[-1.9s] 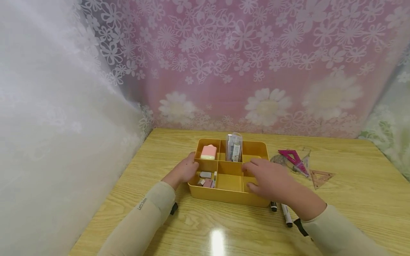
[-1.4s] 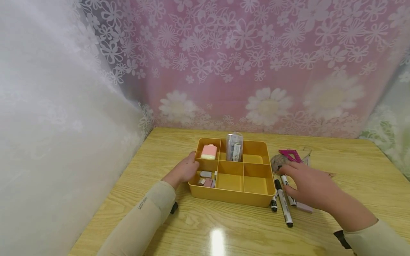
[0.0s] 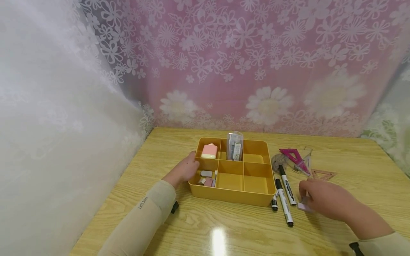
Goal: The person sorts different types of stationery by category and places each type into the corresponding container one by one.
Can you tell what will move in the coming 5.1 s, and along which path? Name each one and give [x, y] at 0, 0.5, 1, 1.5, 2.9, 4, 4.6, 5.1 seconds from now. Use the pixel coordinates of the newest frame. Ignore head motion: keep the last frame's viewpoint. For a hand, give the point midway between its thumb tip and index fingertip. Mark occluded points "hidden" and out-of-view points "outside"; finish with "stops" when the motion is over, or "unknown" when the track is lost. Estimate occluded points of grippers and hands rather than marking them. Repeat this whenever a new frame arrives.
purple eraser: [304, 200] [293, 186] [262, 177] [226, 175] [209, 184] stops
right hand: [307, 199] [294, 187] [265, 179] [230, 175] [254, 171] [303, 203] [305, 204] [304, 199]

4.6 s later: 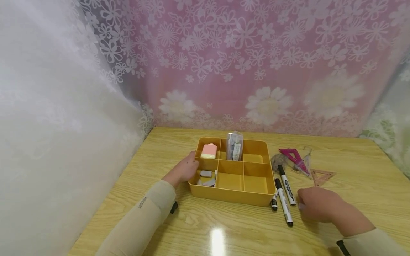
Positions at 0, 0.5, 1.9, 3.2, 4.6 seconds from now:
pale lilac eraser: [302, 207] [301, 203] [210, 176] [204, 180] [204, 180]
white marker with black cap: [287, 186] [287, 186] [287, 186] [288, 187] [289, 176]
right hand: [305, 204] [303, 199] [215, 178] [279, 166] [282, 159]

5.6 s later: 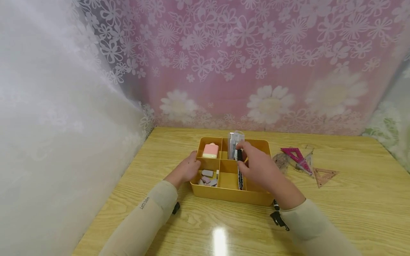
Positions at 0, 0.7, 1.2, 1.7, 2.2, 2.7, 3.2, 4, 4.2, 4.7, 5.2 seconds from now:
white marker with black cap: [288, 200] [288, 200] [288, 200] [290, 203] [290, 205] [296, 195] [285, 171] [232, 170] [232, 174] [237, 175] [230, 172]
right hand: [241, 155] [255, 157] [279, 164] [281, 177] [282, 182] [285, 172] [285, 149] [234, 156] [234, 161] [238, 160] [249, 157]

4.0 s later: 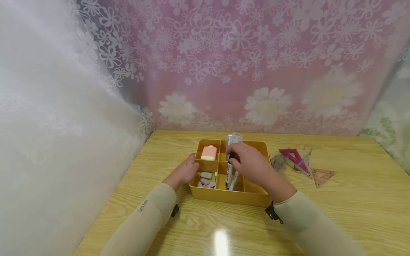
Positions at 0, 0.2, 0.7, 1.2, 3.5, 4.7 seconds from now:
white marker with black cap: [275, 202] [275, 202] [275, 202] [275, 202] hidden [287, 180]
right hand: [232, 158] [232, 162] [236, 161] [247, 158] unknown

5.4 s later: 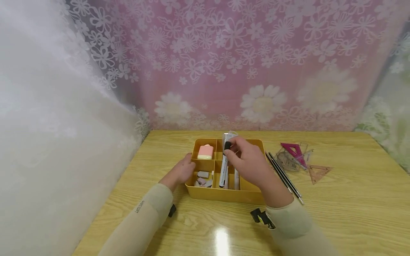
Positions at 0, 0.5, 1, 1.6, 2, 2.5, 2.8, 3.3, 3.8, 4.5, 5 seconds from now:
white marker with black cap: [224, 165] [216, 173] stops
red pencil: hidden hidden hidden hidden hidden hidden [272, 171] [272, 153] [272, 138] [248, 169] [245, 168]
right hand: [229, 148] [221, 161] [232, 153] [271, 148] [268, 161] [270, 166] [273, 171] [275, 160] [272, 147] [255, 156] [252, 154]

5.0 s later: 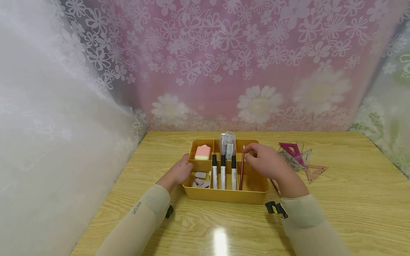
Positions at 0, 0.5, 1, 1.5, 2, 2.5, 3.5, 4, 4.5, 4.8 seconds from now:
red pencil: [275, 188] [275, 188] [275, 188] [272, 185] [272, 170] [272, 156] [258, 153] [249, 168] stops
right hand: [248, 155] [267, 151] [270, 165] [268, 170] unknown

